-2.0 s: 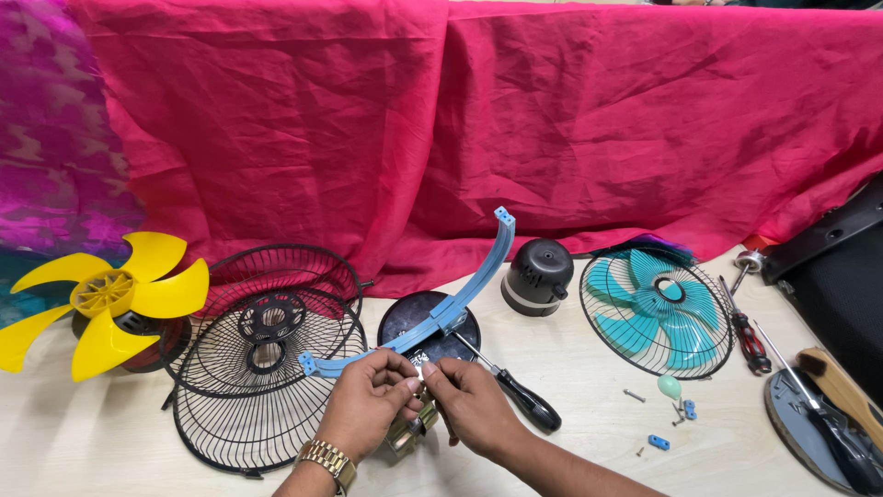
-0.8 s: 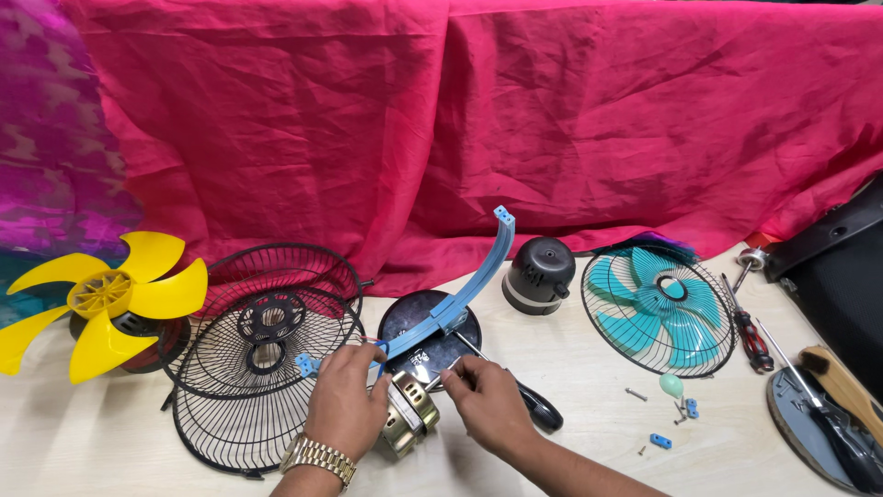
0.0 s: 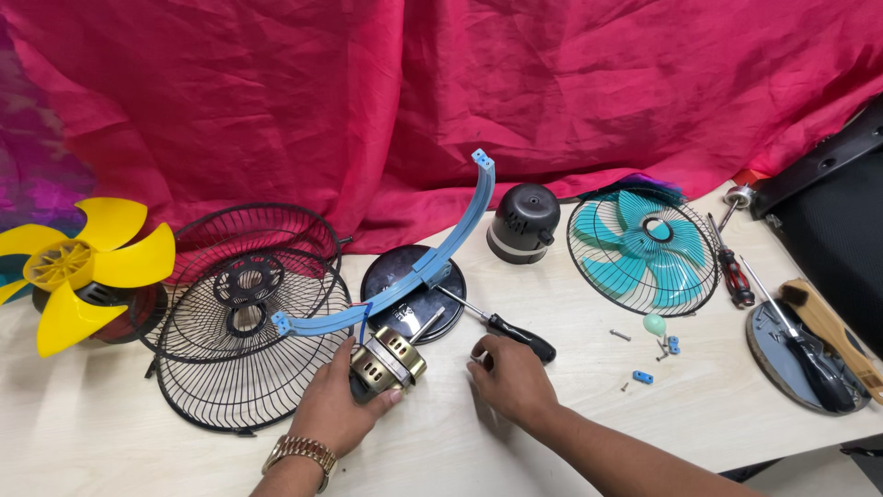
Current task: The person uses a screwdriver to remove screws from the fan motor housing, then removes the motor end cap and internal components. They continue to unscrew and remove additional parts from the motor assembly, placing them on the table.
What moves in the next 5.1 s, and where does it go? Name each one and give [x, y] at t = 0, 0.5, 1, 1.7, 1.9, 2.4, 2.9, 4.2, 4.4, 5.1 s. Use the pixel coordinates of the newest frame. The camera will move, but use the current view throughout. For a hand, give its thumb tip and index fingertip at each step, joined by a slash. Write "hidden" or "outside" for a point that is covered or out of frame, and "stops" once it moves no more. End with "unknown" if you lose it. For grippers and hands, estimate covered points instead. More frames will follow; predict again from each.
brass-colored fan motor with blue wire: [385, 363] [394, 388] stops
left hand: [398, 396]/[343, 340] [394, 427]/[373, 347] [408, 422]/[372, 372] [383, 368]/[367, 360] [386, 375]/[374, 356] [377, 380]/[368, 372] [379, 392]/[373, 376] [382, 379]/[378, 363] [377, 375]/[373, 367] [382, 383]/[380, 359]
right hand: [473, 368]/[481, 361] [418, 391]/[416, 376] [424, 417]/[420, 395] [404, 374]/[418, 383] [405, 380]/[423, 387] [399, 383]/[391, 363] [402, 387]/[403, 381] stops

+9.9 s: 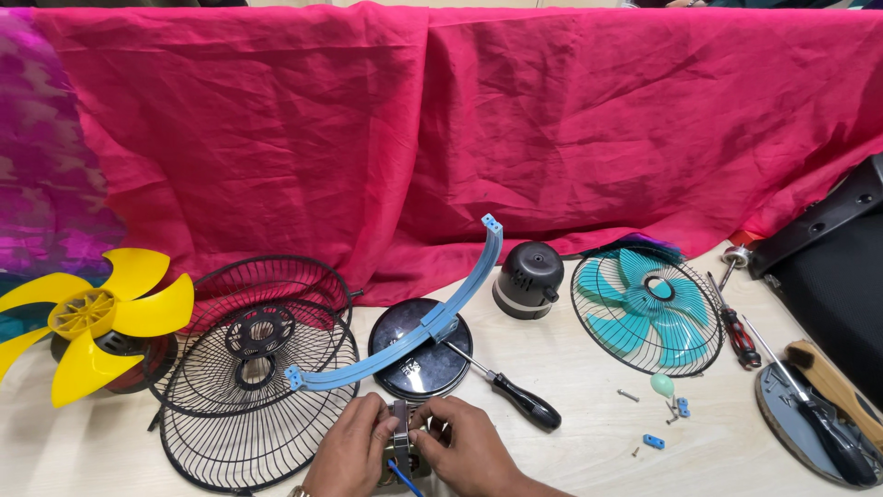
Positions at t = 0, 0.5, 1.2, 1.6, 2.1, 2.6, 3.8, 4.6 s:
left hand: [391, 419]/[381, 417] [391, 426]/[385, 415] [390, 425]/[383, 416] [389, 423]/[380, 406] [388, 432]/[384, 407] [381, 448]/[389, 404] [388, 435]/[383, 419] [385, 435]/[390, 410]

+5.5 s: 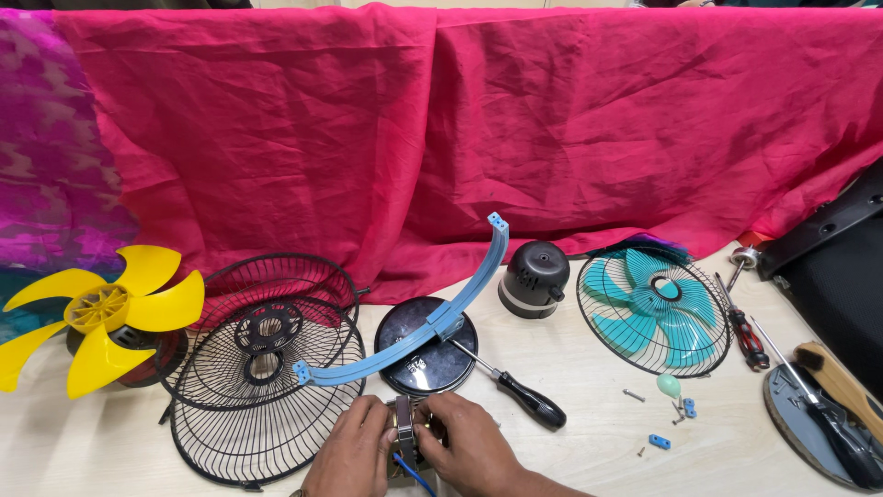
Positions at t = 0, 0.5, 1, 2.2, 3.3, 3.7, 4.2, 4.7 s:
long silver screw: hidden hidden hidden [415, 413] [408, 389] [405, 386] [413, 383] [408, 389]
left hand: [392, 435]/[388, 413] [390, 444]/[385, 422] [385, 442]/[385, 421] [382, 413]/[381, 397] [396, 379]/[399, 384] [402, 388]/[406, 385] stops
right hand: [416, 432]/[422, 424] [420, 444]/[426, 426] [421, 446]/[430, 430] [424, 417]/[414, 415] [416, 383]/[412, 389] [411, 385]/[414, 390] [417, 375]/[430, 397] [410, 385]/[417, 398]

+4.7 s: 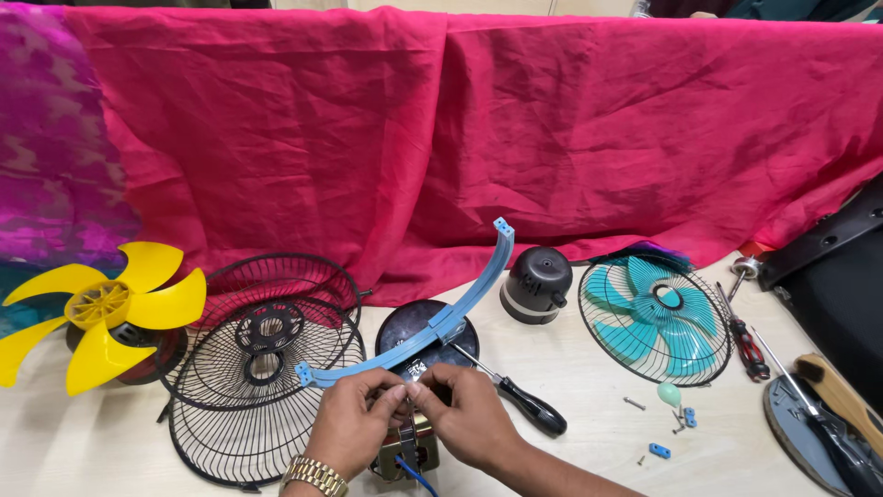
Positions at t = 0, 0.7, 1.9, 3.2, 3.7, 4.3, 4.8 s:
long silver screw: [408, 392] [419, 381] [422, 381] [438, 400] stops
left hand: [403, 388]/[407, 393] [415, 384]/[418, 411] [414, 384]/[422, 387] [434, 401]/[435, 404] [437, 392]/[439, 393] [431, 385]/[428, 388] [428, 367]/[423, 389]
right hand: [411, 388]/[417, 401] [421, 374]/[442, 403] [430, 386]/[427, 375] [442, 392]/[453, 414] [444, 364]/[461, 408] [441, 370]/[458, 408] [443, 355]/[452, 385]

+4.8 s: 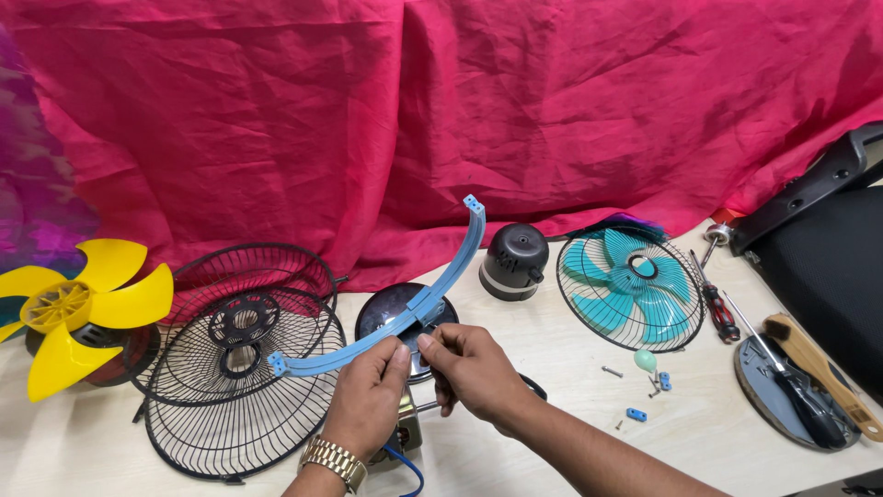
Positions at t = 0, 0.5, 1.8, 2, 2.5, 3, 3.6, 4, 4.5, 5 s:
long silver screw: [418, 376] [439, 371] [527, 358] [533, 355] [572, 359] [584, 360] [582, 365] [591, 370] stops
round grey base plate holding tools: [795, 392] [795, 392] [795, 392] [834, 400] [771, 378] [746, 381] [728, 386] stops
left hand: [405, 349]/[401, 371] [428, 354]/[428, 385] [515, 355]/[526, 380] [523, 360]/[536, 375] [563, 364]/[567, 373] [579, 366]/[576, 372] [577, 371]/[575, 378] [587, 378]/[585, 383] stops
right hand: [419, 336]/[430, 365] [441, 360]/[446, 367] [623, 348]/[631, 336] [719, 381]/[755, 355] [700, 381]/[706, 365] [695, 376]/[693, 376] [754, 416]/[757, 400] [734, 420]/[735, 417] [751, 427]/[750, 423] [744, 426]/[750, 424]

